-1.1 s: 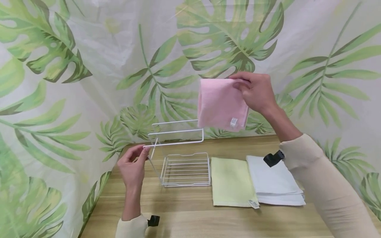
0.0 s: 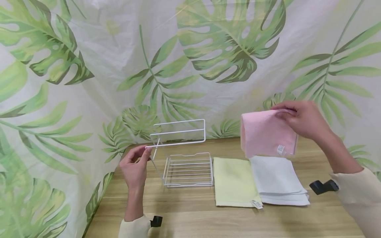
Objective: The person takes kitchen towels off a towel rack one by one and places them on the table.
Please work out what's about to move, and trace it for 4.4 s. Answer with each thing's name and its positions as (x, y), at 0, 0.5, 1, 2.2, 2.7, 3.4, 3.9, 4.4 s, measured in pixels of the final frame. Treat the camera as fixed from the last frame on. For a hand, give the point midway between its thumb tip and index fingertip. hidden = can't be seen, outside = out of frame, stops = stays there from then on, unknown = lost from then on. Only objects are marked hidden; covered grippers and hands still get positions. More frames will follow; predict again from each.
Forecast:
pink folded towel: (268, 134) (286, 150) (307, 166) hidden hidden (334, 188) (327, 184) (322, 179)
right hand: (266, 113) (283, 129) (304, 145) unknown

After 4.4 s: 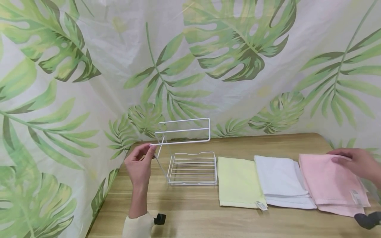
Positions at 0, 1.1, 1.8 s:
pink folded towel: (332, 182) (324, 182) (324, 182)
right hand: (320, 156) (310, 159) unknown

